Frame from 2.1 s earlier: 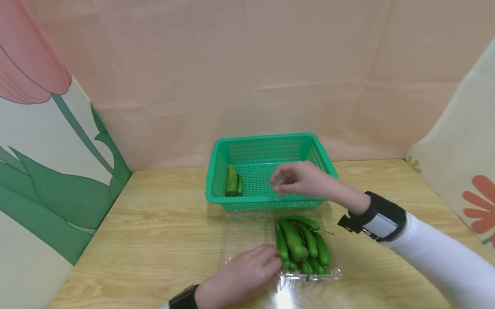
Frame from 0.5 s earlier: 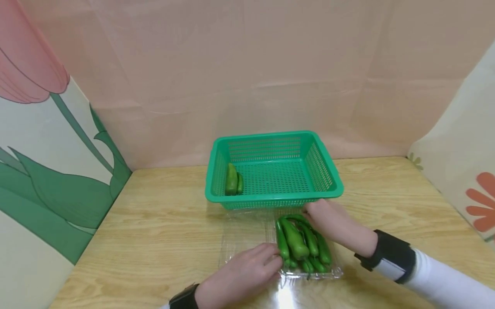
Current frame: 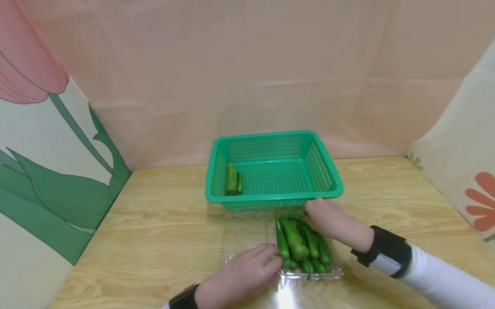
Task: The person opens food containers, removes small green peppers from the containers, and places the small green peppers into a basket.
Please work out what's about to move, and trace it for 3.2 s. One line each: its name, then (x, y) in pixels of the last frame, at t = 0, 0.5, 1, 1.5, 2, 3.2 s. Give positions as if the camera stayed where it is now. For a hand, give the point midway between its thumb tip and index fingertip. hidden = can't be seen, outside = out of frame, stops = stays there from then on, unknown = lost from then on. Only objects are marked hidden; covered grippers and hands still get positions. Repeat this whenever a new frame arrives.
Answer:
thin curved green pepper: (302, 218) (302, 219) (304, 219) (302, 217) (288, 202) (254, 164)
right hand: (320, 219) (319, 223) (323, 224) (320, 220) (304, 205) (268, 163)

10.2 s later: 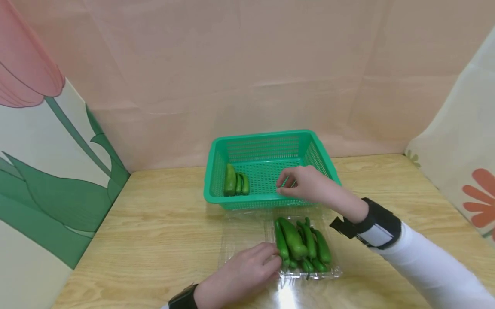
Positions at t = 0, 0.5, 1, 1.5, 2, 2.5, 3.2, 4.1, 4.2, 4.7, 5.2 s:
large thick green pepper: (293, 239) (293, 239) (293, 239) (294, 239) (293, 239) (293, 240) (294, 240) (297, 235) (298, 233) (305, 228) (307, 229)
left hand: (290, 269) (292, 267) (292, 255) (290, 239) (285, 237) (281, 236) (285, 237) (287, 240) stops
right hand: (291, 191) (301, 222) (306, 235) (309, 238) (306, 241) (304, 240) (305, 240) (305, 231) (305, 229) (314, 224) (315, 224)

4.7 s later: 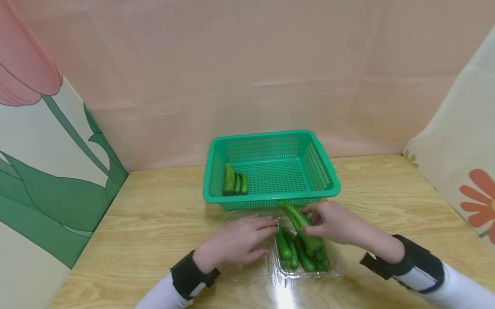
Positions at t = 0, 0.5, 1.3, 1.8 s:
large thick green pepper: (304, 228) (306, 229) (289, 196) (273, 177)
right hand: (313, 223) (314, 224) (301, 192) (285, 173)

